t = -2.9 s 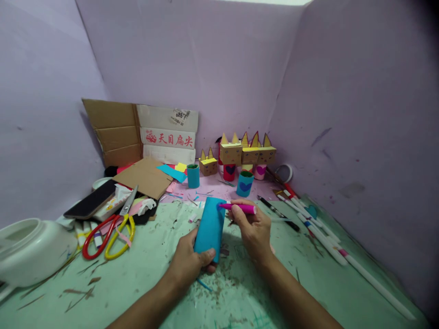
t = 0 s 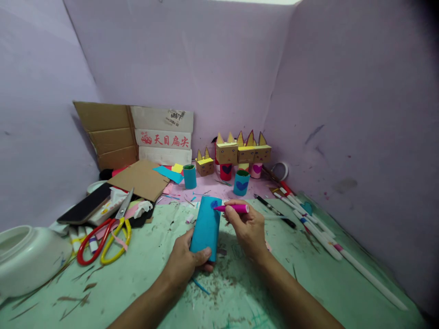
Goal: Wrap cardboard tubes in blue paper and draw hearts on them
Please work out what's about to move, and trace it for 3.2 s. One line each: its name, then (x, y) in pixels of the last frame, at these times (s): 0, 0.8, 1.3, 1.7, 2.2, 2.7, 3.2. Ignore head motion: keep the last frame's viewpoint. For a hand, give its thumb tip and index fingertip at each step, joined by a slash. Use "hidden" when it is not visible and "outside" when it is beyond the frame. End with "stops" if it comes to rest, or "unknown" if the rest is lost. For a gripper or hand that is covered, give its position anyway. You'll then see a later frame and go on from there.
magenta marker pen: (233, 209) (226, 208) (228, 212) (221, 220) (222, 219) stops
left hand: (217, 247)/(211, 233) (211, 234)/(207, 230) (215, 243)/(208, 237) stops
right hand: (227, 206)/(224, 207) (218, 209)/(216, 201) (224, 209)/(219, 208) (215, 219)/(211, 218) (217, 217)/(213, 221) stops

